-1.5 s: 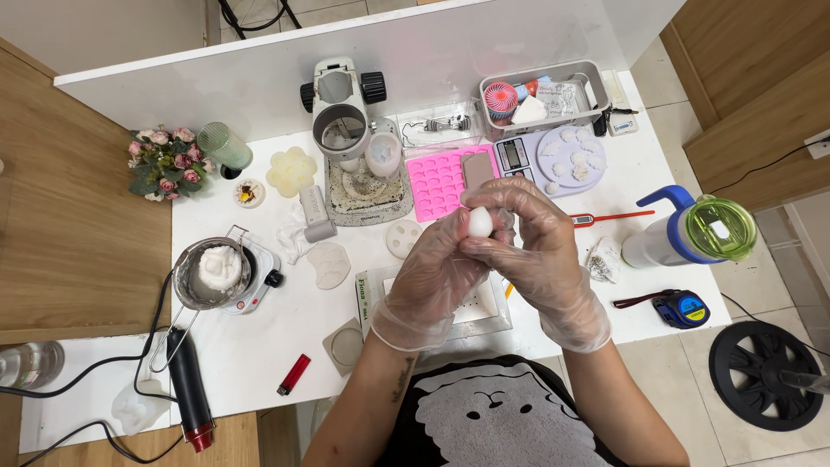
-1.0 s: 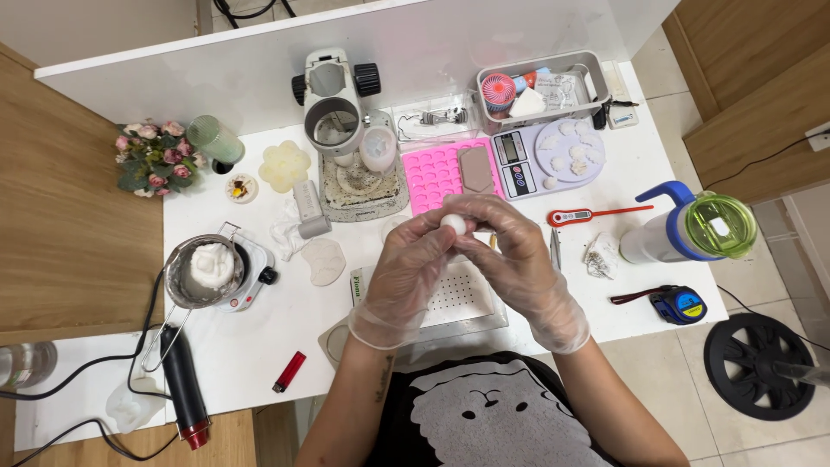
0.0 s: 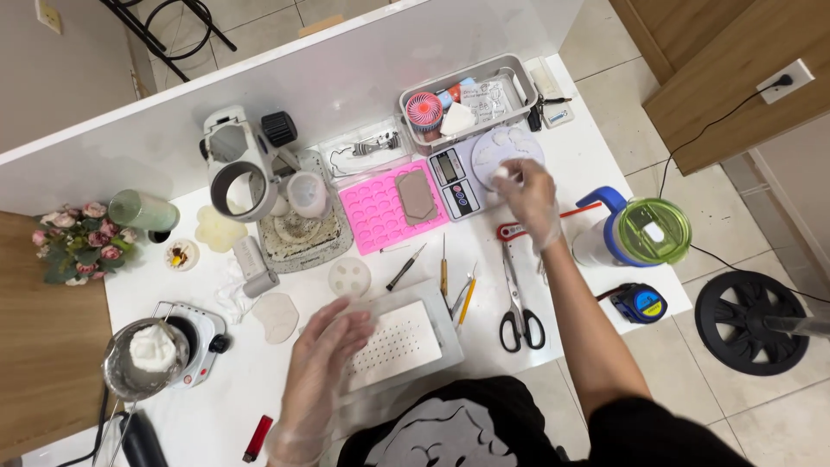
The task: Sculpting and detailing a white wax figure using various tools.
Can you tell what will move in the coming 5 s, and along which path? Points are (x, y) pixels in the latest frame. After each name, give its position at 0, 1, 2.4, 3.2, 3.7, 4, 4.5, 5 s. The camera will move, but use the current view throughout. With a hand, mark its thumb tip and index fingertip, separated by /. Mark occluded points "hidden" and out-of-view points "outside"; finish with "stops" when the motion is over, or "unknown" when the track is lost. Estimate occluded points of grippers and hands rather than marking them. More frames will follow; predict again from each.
small white wax figure: (479, 219) (489, 200) (256, 304) (238, 350) (263, 318) (250, 319) (254, 325) (260, 332)
left hand: (344, 317)/(350, 299) (349, 315)/(361, 306) (296, 288)/(282, 249) (283, 328)/(272, 283) (273, 287)/(297, 265) (275, 301)/(271, 253) (303, 311)/(273, 253) (272, 326)/(258, 297)
right hand: (495, 181)/(504, 168) (487, 215)/(490, 203) (329, 273)/(337, 252) (322, 308)/(321, 277) (311, 301)/(296, 247) (315, 295)/(307, 238) (311, 323)/(305, 253) (339, 296)/(326, 249)

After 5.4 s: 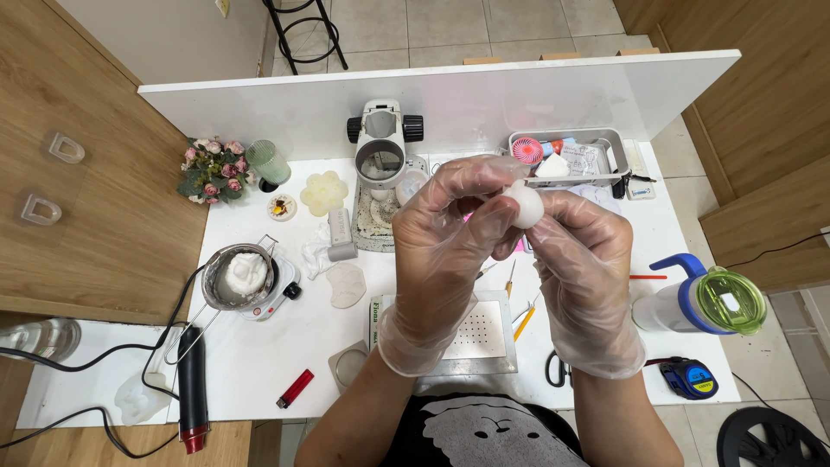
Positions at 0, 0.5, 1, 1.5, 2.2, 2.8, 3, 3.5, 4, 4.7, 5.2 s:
small white wax figure: (523, 205) (526, 207) (528, 199) (528, 201) (528, 205) (507, 199) (510, 196) (506, 202) (503, 200) (490, 193) (516, 208)
left hand: (501, 210)/(502, 193) (509, 207)/(496, 202) (527, 227)/(516, 180) (496, 207)/(506, 195) (502, 214)/(495, 209) (485, 207)/(475, 212) (475, 199)/(475, 209) (475, 199)/(475, 188) (471, 189)/(490, 191) (462, 182)/(479, 175) (504, 205)/(517, 201)
right hand: (541, 223)/(514, 212) (552, 227)/(508, 240) (545, 227)/(510, 225) (552, 221)/(554, 193) (558, 220)/(536, 211) (517, 224)/(534, 184) (523, 217)/(532, 179) (533, 218)/(521, 202) (541, 208)/(521, 208) (508, 207)/(509, 185) (524, 222)/(525, 207)

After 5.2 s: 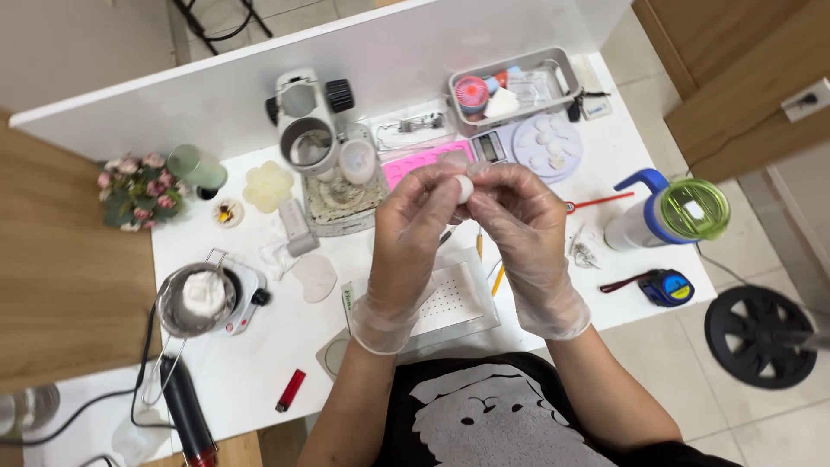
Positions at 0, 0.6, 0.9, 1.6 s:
small white wax figure: (462, 188) (502, 170) (505, 157) (540, 140)
left hand: (447, 187)/(462, 177) (504, 167)/(504, 161) (509, 157)/(502, 150) (525, 134)/(524, 126)
right hand: (474, 199)/(473, 182) (564, 241)/(561, 233) (562, 235)/(557, 232) (563, 232)/(557, 228)

